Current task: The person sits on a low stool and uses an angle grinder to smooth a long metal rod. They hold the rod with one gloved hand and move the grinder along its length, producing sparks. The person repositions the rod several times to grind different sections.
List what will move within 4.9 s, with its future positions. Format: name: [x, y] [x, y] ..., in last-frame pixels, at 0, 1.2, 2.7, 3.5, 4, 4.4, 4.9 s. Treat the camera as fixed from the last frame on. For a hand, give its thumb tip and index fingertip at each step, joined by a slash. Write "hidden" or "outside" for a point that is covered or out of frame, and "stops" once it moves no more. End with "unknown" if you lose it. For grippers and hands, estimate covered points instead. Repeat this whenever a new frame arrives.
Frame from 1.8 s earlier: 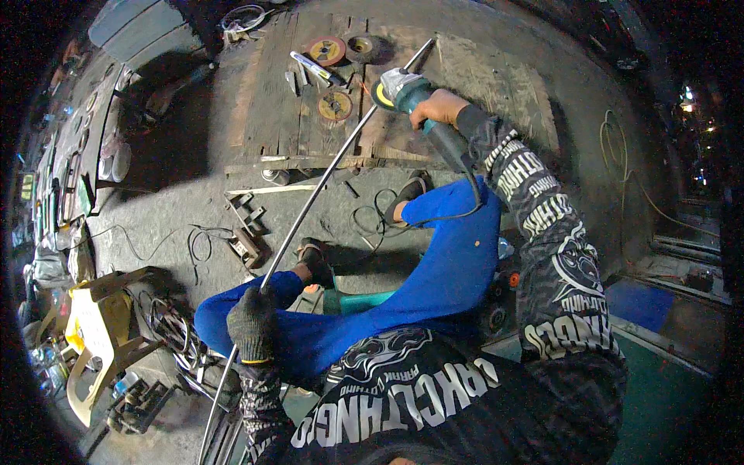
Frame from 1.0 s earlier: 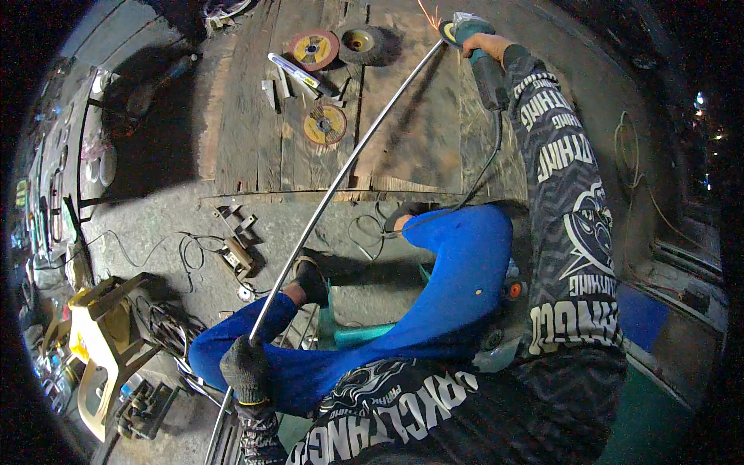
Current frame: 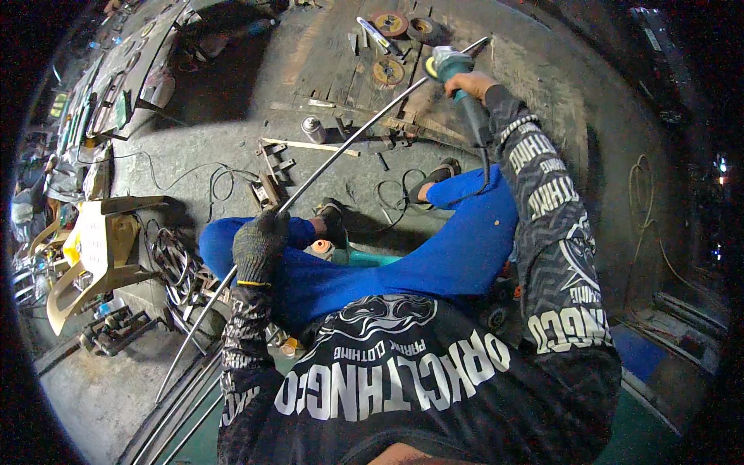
teal angle grinder: [460, 84] [334, 162] [495, 73] [503, 49] [469, 84] [413, 121] [366, 154]
long metal rod: [312, 180] [291, 190] [326, 164] [340, 150] [310, 184] [300, 193] [296, 197]
left hand: [285, 214]/[275, 222] [287, 203]/[277, 206] [275, 227]/[264, 234] [276, 216]/[266, 228] [287, 217]/[275, 221] [288, 218]/[279, 218] [288, 216]/[279, 215]
right hand: [448, 88]/[442, 93] [329, 187]/[350, 171] [482, 79]/[484, 81] [491, 48]/[488, 50] [456, 91]/[457, 95] [397, 139]/[400, 136] [359, 184]/[381, 162]

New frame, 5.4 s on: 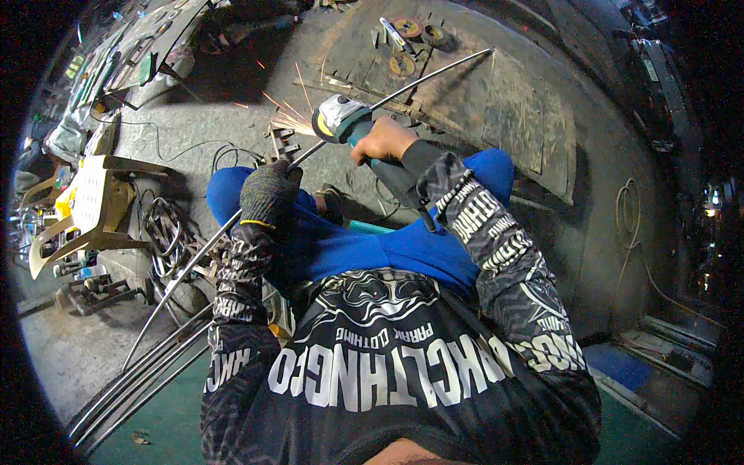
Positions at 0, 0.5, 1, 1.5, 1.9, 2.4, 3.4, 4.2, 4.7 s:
teal angle grinder: [363, 136] [384, 126] [443, 101] [479, 77] [505, 62] [514, 55] [469, 77] [389, 105] [360, 123]
long metal rod: [307, 155] [310, 151] [318, 146] [331, 135] [343, 131] [352, 129] [326, 138] [314, 145] [303, 152]
left hand: [298, 171]/[288, 173] [295, 175]/[284, 177] [293, 175]/[276, 183] [289, 171]/[275, 180] [284, 172]/[272, 182] [282, 170]/[273, 178] [292, 172]/[279, 177] stops
right hand: [356, 159]/[377, 148] [378, 152]/[399, 140] [433, 118]/[437, 114] [467, 86]/[466, 87] [492, 65]/[490, 66] [504, 52]/[503, 55] [456, 83]/[451, 86] [379, 128]/[397, 121] [355, 154]/[372, 143]

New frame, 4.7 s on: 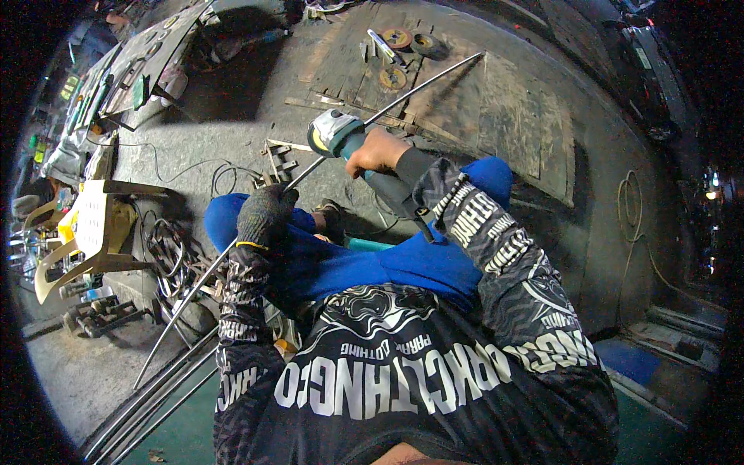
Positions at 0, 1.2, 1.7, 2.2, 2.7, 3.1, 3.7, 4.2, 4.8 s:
teal angle grinder: [355, 144] [451, 91] [477, 72] [497, 61] [494, 58] [475, 68] [419, 102] [368, 125] [364, 131]
long metal rod: [302, 176] [325, 149] [345, 130] [346, 137] [341, 138] [331, 141] [313, 164] [306, 163] [307, 158]
left hand: [294, 193]/[284, 197] [291, 179]/[279, 188] [294, 172]/[279, 185] [285, 183]/[272, 193] [283, 182]/[272, 192] [290, 180]/[278, 189] [297, 188]/[284, 194] [295, 181]/[286, 186] [297, 175]/[286, 178]
right hand: [352, 175]/[368, 162] [439, 101]/[446, 103] [467, 75]/[467, 78] [485, 60]/[481, 61] [482, 55]/[481, 58] [465, 74]/[462, 77] [412, 115]/[414, 114] [363, 147]/[380, 138] [363, 158]/[377, 148]

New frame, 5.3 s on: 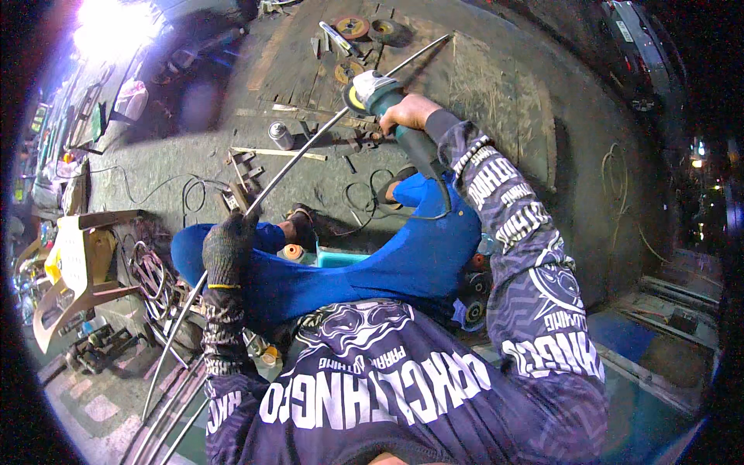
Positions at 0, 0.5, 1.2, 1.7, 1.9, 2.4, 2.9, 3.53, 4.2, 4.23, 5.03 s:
teal angle grinder: [391, 107] [440, 88] [478, 53] [483, 48] [474, 38] [492, 69] [488, 69] [476, 45] [461, 54] [460, 57] [393, 128]
long metal rod: [276, 183] [289, 181] [303, 171] [300, 173] [286, 156] [298, 167] [302, 169] [304, 159] [295, 169] [292, 172] [274, 206]
left hand: [254, 216]/[241, 228] [250, 234]/[240, 243] [243, 237]/[234, 250] [239, 234]/[231, 247] [235, 220]/[231, 229] [248, 219]/[246, 230] [236, 243]/[231, 239] [237, 230]/[231, 247] [241, 233]/[235, 245] [241, 233]/[235, 245] [268, 237]/[254, 238]
right hand: [383, 132]/[395, 123] [430, 98]/[432, 99] [465, 52]/[461, 57] [469, 44]/[469, 47] [461, 36]/[461, 39] [480, 68]/[479, 67] [474, 63]/[477, 65] [463, 38]/[464, 41] [447, 52]/[447, 55] [446, 55]/[446, 57] [385, 152]/[393, 144]

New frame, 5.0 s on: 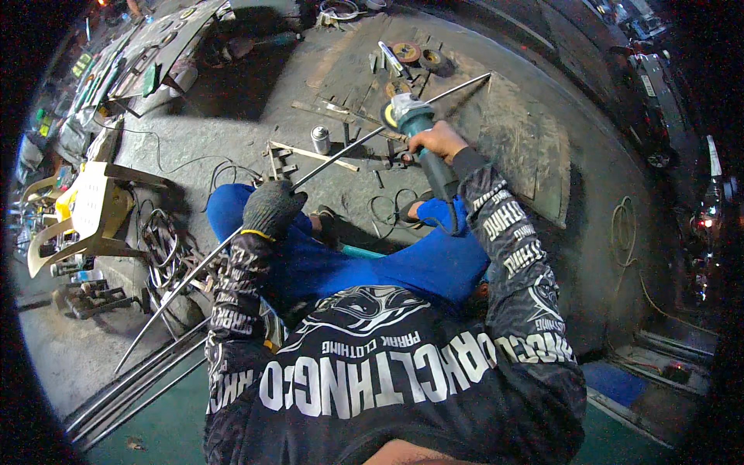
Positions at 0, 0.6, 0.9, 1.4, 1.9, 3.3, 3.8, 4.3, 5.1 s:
teal angle grinder: [421, 133] [376, 150] [386, 151] [414, 138] [447, 121] [498, 92] [504, 84] [505, 80] [474, 99]
long metal rod: [314, 173] [315, 167] [315, 167] [319, 164] [322, 163] [351, 149] [348, 154] [348, 155] [326, 164]
left hand: [302, 197]/[288, 198] [304, 190]/[292, 190] [303, 193]/[289, 191] [304, 195]/[287, 196] [307, 195]/[288, 199] [301, 182]/[283, 192] [292, 186]/[280, 191] [290, 189]/[278, 195] [303, 189]/[289, 196]
right hand: [412, 150]/[419, 147] [371, 176]/[390, 166] [380, 175]/[399, 168] [406, 159]/[424, 154] [439, 142]/[449, 141] [489, 90]/[485, 93] [497, 80]/[493, 83] [491, 75]/[492, 77] [465, 102]/[460, 106]

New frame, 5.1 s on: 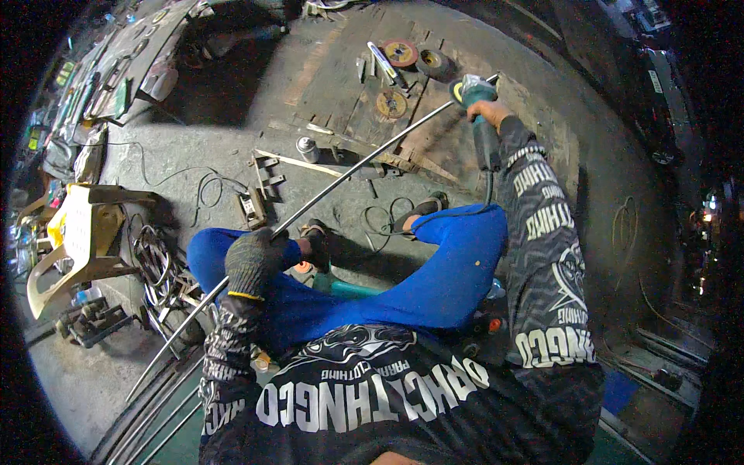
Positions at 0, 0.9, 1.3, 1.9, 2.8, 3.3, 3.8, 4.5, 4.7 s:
teal angle grinder: [481, 110] [360, 174] [351, 181] [378, 172] [471, 119] [503, 107] [517, 102] [507, 95] [491, 105]
long metal rod: [309, 206] [299, 198] [297, 197] [301, 198] [313, 194] [327, 180] [330, 180] [326, 184] [323, 186]
left hand: [285, 238]/[272, 244] [285, 223]/[272, 223] [286, 222]/[272, 223] [287, 224]/[271, 229] [282, 232]/[267, 242] [274, 226]/[259, 243] [275, 226]/[261, 238] [279, 224]/[263, 238] [283, 226]/[266, 242]
right hand: [470, 114]/[465, 118] [354, 205]/[373, 190] [346, 214]/[365, 201] [371, 204]/[389, 190] [455, 133]/[460, 133] [493, 91]/[492, 97] [506, 78]/[505, 82] [490, 93]/[487, 95] [477, 110]/[474, 110]

